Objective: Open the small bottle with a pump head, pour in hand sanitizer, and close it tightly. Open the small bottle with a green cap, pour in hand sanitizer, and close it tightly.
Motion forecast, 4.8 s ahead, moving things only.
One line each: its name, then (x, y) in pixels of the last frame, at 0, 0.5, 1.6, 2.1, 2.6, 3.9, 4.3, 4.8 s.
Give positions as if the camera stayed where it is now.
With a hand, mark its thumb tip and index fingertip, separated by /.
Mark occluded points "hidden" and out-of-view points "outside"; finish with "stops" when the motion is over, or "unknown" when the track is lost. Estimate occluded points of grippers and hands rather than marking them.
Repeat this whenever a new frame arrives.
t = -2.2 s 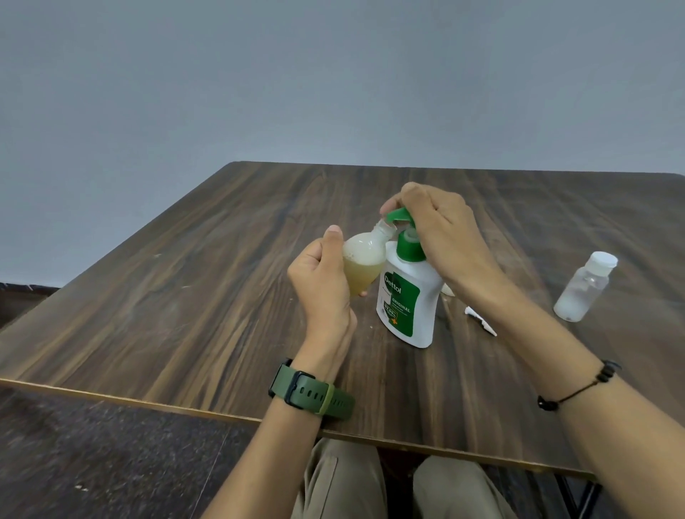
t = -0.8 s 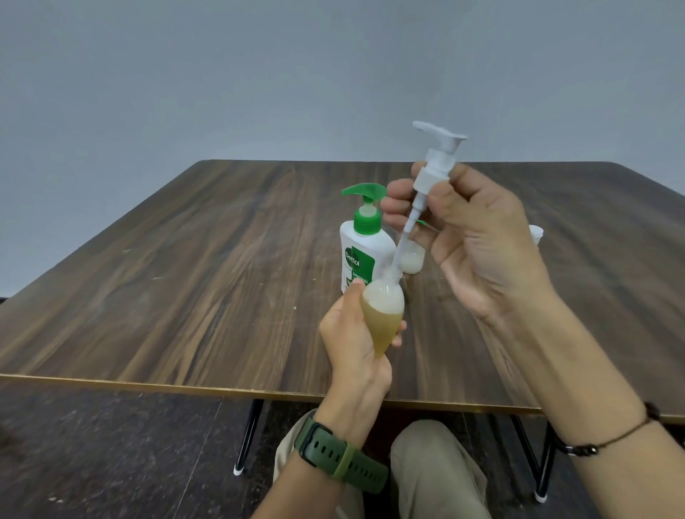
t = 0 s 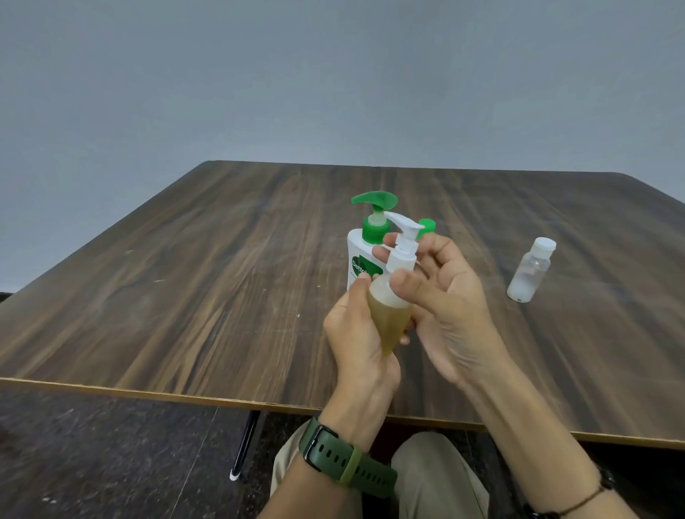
small clear oval pump bottle: (390, 310) (385, 310) (292, 313) (281, 273) (293, 263) (307, 263) stops
white pump head with tube: (405, 244) (403, 250) (292, 252) (282, 228) (293, 235) (307, 218) stops
small clear round bottle (for green cap): (420, 255) (420, 255) (420, 255) (420, 255) (420, 255) (392, 344) (375, 330) (374, 322)
green screw cap: (427, 226) (427, 226) (427, 226) (427, 226) (427, 226) (412, 301) (400, 294) (401, 289)
left hand: (374, 276)/(393, 285) (364, 273)/(388, 291) (308, 294)/(319, 281) (307, 266)/(303, 257) (319, 262)/(315, 254) (423, 369)/(406, 314) (404, 342)/(386, 294) (401, 340)/(395, 296)
right hand: (388, 274)/(401, 245) (386, 262)/(368, 251) (298, 252)/(294, 202) (294, 240)/(303, 245) (295, 271)/(304, 279) (387, 348)/(391, 318) (392, 299)/(379, 294) (420, 293)/(396, 301)

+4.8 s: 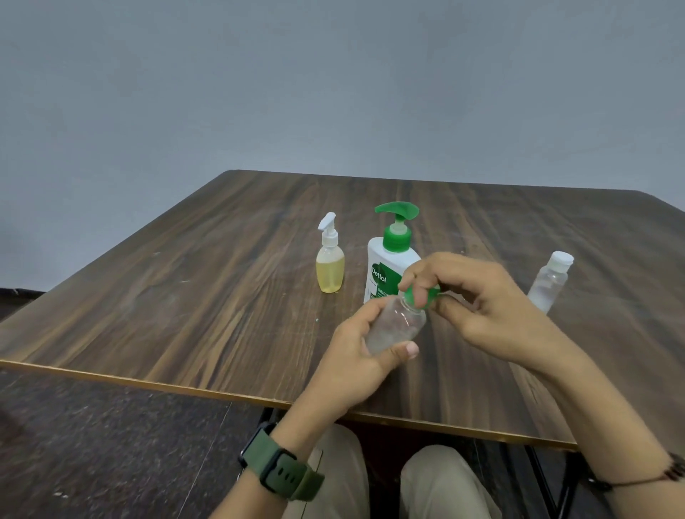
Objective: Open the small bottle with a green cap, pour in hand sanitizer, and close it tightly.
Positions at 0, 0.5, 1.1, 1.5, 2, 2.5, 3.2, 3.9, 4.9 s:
small clear round bottle (for green cap): (394, 326) (372, 296) (351, 243) (335, 245) (335, 240) (331, 245) (320, 245) (324, 246) (331, 242)
green screw cap: (422, 295) (453, 333) (456, 325) stops
left hand: (420, 345)/(415, 302) (396, 310)/(390, 270) (381, 251)/(352, 203) (365, 258)/(333, 231) (361, 255)/(332, 233) (357, 256)/(331, 229) (347, 257)/(323, 231) (350, 260)/(328, 237) (353, 257)/(331, 234)
right hand: (439, 301)/(417, 307) (463, 336)/(440, 331) (396, 187)/(385, 206) (392, 203)/(392, 213) (389, 197)/(390, 213) (391, 197)/(390, 214) (384, 198)/(385, 217) (383, 200)/(384, 219) (387, 197)/(390, 216)

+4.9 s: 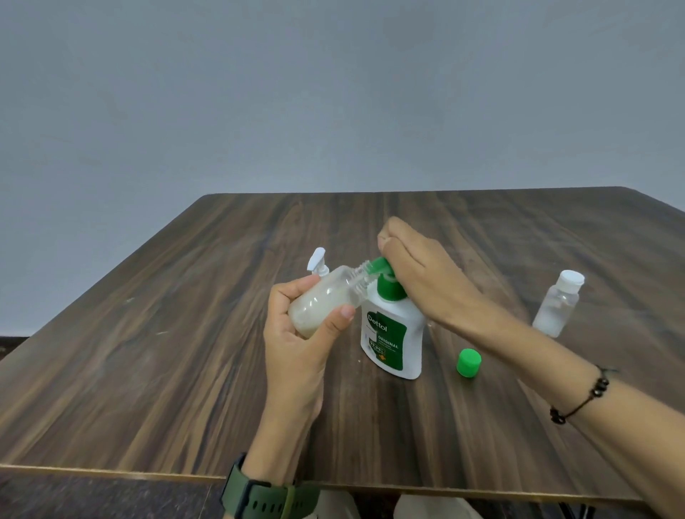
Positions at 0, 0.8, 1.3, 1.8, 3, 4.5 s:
small clear round bottle (for green cap): (325, 301) (330, 309) (330, 311) (329, 308) (330, 305) (339, 318)
left hand: (351, 308)/(323, 281) (359, 316)/(327, 290) (353, 317)/(324, 292) (353, 315)/(324, 290) (353, 315)/(324, 292) (361, 329)/(329, 302)

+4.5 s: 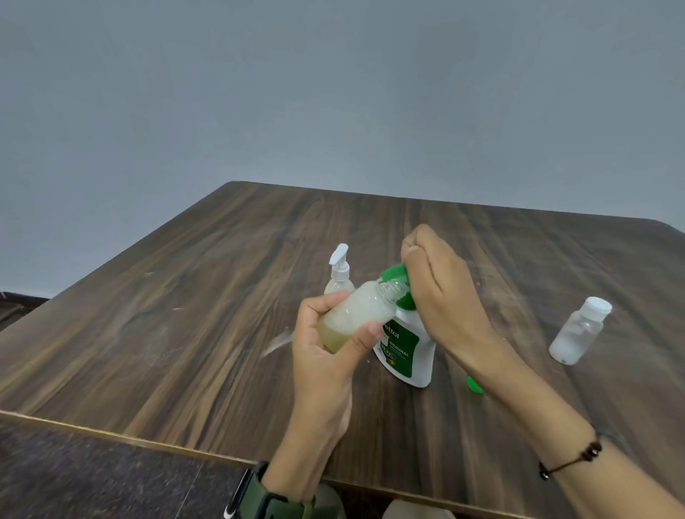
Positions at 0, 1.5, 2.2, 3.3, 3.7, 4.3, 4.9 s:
small clear round bottle (for green cap): (358, 314) (346, 297) (347, 299) (354, 304) (355, 303) (356, 306) (366, 306)
left hand: (379, 328)/(349, 297) (370, 310)/(337, 278) (372, 308)/(337, 283) (378, 316)/(345, 284) (379, 316)/(344, 285) (378, 317)/(345, 287) (373, 320)/(359, 288)
right hand: (411, 240)/(410, 264) (416, 235)/(416, 259) (410, 234)/(410, 257) (417, 238)/(412, 260) (415, 237)/(412, 258) (415, 237)/(413, 260) (398, 275)/(389, 238)

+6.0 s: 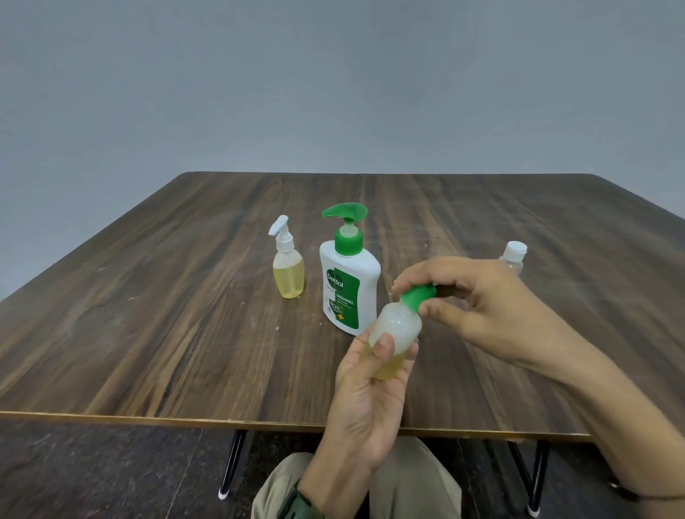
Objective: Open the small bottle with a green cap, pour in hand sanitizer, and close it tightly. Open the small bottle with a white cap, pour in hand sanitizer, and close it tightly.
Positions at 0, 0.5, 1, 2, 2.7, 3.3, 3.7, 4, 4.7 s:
small clear round bottle (for green cap): (393, 337) (342, 337) (267, 327) (238, 314) (280, 307) stops
green screw cap: (417, 296) (358, 292) (272, 287) (234, 273) (271, 279) (275, 274) stops
small clear bottle (for white cap): (511, 264) (511, 264) (511, 264) (511, 264) (511, 264) (511, 264) (511, 264) (503, 281) (378, 334)
white screw cap: (515, 250) (515, 250) (515, 250) (515, 250) (515, 250) (515, 250) (515, 250) (513, 251) (392, 295)
left hand: (401, 337)/(395, 311) (338, 343)/(353, 314) (250, 332)/(279, 307) (217, 315)/(247, 293) (226, 312)/(238, 299) (402, 331)/(421, 335) (496, 277)/(521, 276) (487, 258)/(502, 261) (398, 346)/(398, 325)
right hand: (417, 306)/(390, 291) (313, 329)/(368, 290) (258, 304)/(252, 289) (194, 246)/(239, 255) (283, 270)/(273, 267) (398, 302)/(390, 292) (539, 277)/(537, 259) (512, 283)/(520, 260) (371, 298)/(394, 305)

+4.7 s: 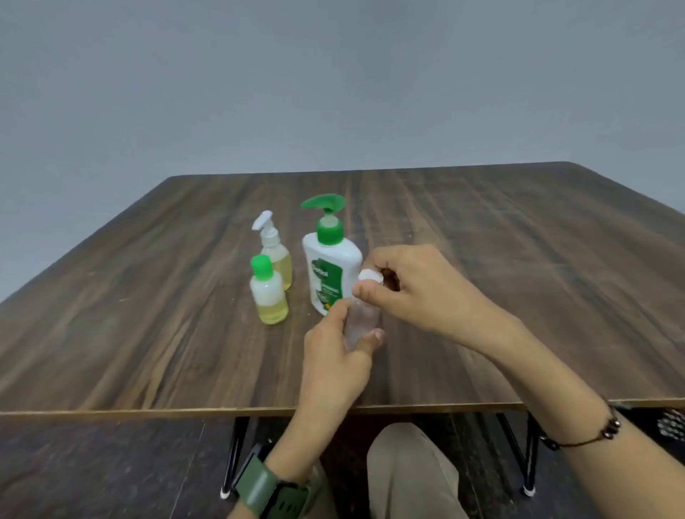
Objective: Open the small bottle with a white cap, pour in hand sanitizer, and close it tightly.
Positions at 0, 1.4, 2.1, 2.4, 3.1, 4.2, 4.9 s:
small clear bottle (for white cap): (361, 318) (311, 294) (280, 241) (271, 252) (268, 251) (267, 252) (268, 256)
white screw cap: (370, 278) (385, 314) (379, 320) stops
left hand: (380, 328)/(379, 308) (329, 307)/(329, 292) (297, 239)/(284, 212) (291, 255)/(268, 241) (291, 252)/(267, 239) (292, 252)/(266, 238) (293, 260)/(269, 246)
right hand: (350, 282)/(373, 289) (398, 315)/(373, 320) (303, 176)/(297, 200) (307, 198)/(303, 213) (311, 197)/(314, 210) stops

